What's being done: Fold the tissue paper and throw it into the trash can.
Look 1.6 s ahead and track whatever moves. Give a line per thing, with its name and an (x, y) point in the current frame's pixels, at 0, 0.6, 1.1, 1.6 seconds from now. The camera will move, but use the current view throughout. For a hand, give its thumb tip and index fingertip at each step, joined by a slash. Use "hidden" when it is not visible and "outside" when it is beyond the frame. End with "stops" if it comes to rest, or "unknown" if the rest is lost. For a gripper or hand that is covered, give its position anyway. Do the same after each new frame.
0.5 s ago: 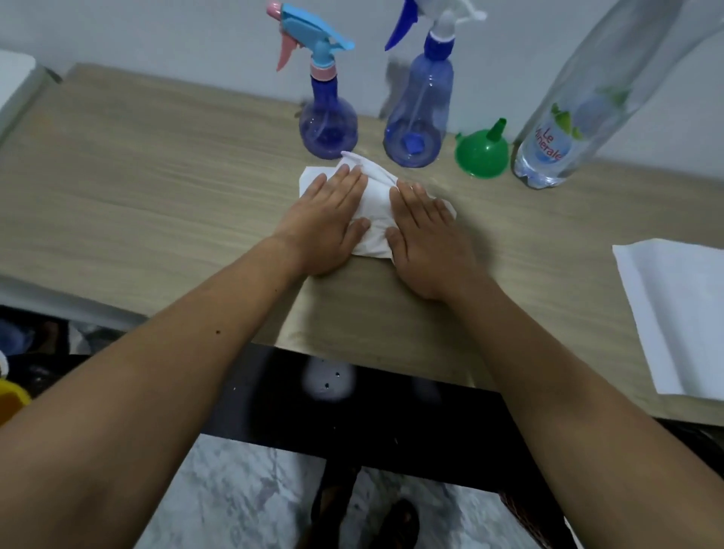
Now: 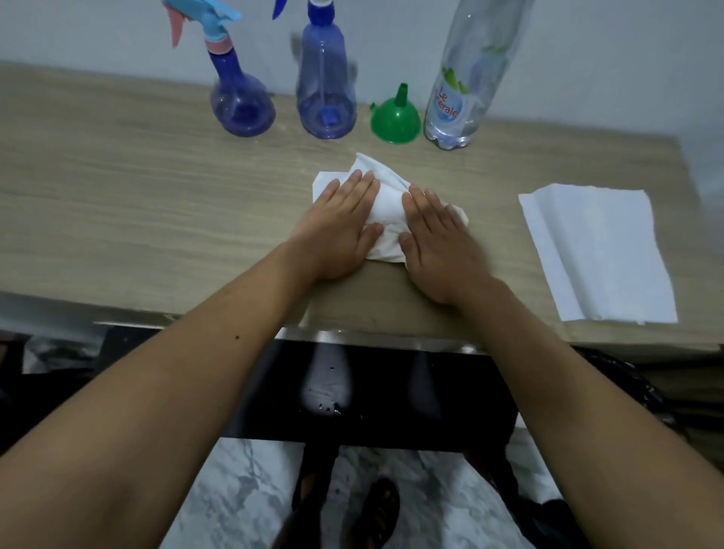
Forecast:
crumpled white tissue paper: (387, 211) (453, 285) (454, 322) (580, 458)
left hand: (377, 226)/(370, 183) (447, 307)/(436, 259) (439, 341)/(443, 322) (558, 442)/(558, 431)
right hand: (404, 235)/(408, 198) (470, 314)/(475, 273) (501, 355)/(484, 335) (614, 473)/(610, 458)

